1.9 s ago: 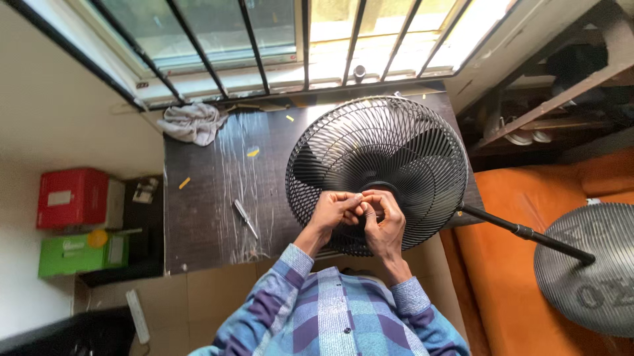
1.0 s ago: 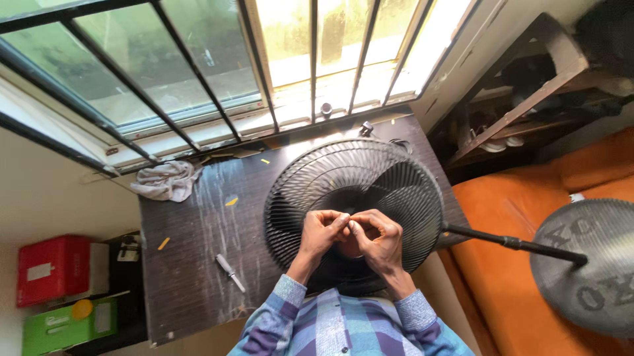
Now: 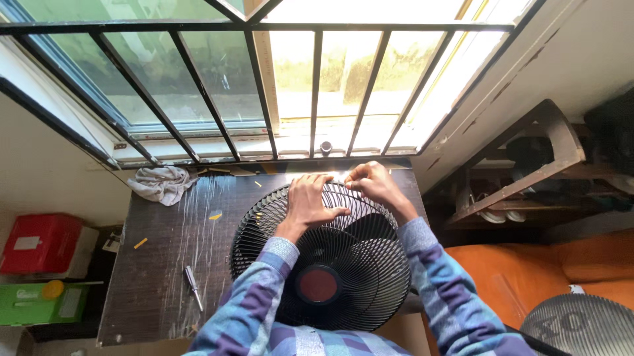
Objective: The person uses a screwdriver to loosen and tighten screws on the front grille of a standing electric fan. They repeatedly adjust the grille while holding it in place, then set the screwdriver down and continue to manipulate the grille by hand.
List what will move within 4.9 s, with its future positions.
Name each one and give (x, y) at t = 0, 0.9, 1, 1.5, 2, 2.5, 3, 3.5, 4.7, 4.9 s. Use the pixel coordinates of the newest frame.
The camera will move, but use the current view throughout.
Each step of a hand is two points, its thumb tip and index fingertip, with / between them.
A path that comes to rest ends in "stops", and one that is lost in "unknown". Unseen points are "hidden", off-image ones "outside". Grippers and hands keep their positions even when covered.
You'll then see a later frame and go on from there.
left hand: (352, 213)/(329, 177) (352, 211)/(330, 177) (353, 210)/(331, 177) (354, 210)/(331, 178) (353, 211)/(332, 176) (353, 212)/(332, 175) (350, 211)/(330, 176) (337, 207)/(327, 176) (337, 210)/(323, 178) (325, 223)/(311, 189)
right hand: (348, 184)/(349, 184) (348, 177)/(347, 182) (347, 176)/(349, 183) (347, 178)/(348, 181) (346, 180)/(345, 177) (347, 181)/(347, 177) (349, 185)/(349, 181) (343, 195)/(346, 185) (343, 202)/(347, 186) (324, 216)/(322, 202)

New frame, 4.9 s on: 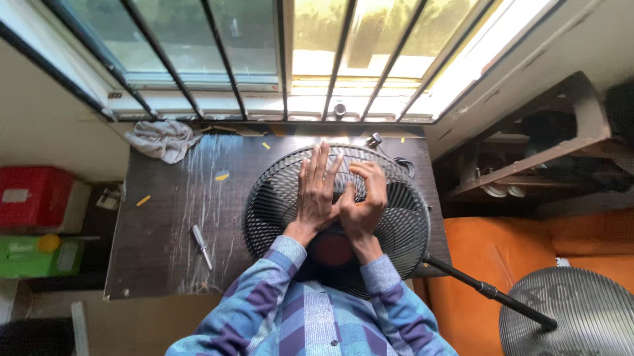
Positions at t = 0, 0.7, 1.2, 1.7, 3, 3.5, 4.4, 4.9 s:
black standing fan with round wire grille: (336, 220) (322, 217) (322, 217) (322, 217) (351, 229) (330, 221) (319, 228) (318, 226)
screwdriver with gray handle: (201, 245) (198, 241) (218, 220) (285, 221) (403, 208) (368, 185) (353, 176) (348, 173)
left hand: (347, 190)/(336, 154) (210, 247)/(193, 249) (217, 237)/(220, 227) (275, 218)/(279, 207) (366, 170)/(371, 149) (364, 174)/(349, 144) (354, 182)/(340, 152) (352, 180)/(340, 151)
right hand: (351, 183)/(351, 169) (252, 222)/(242, 220) (244, 222)/(244, 210) (305, 220)/(308, 218) (412, 221)/(399, 202) (373, 193)/(369, 177) (362, 183)/(359, 170) (356, 173)/(360, 170)

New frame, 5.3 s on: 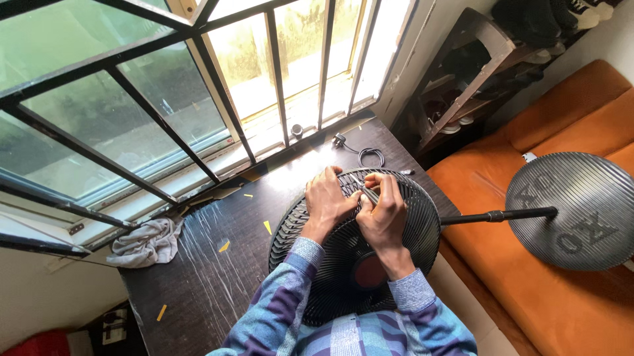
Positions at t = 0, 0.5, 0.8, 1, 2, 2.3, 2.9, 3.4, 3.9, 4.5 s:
right hand: (365, 192)/(370, 181) (366, 184)/(372, 184) (366, 183)/(372, 182) (367, 195)/(372, 181) (361, 193)/(369, 187) (361, 187)/(370, 195) (362, 196)/(368, 193) (359, 186)/(370, 197) (365, 195)/(370, 182) (360, 191)/(363, 186)

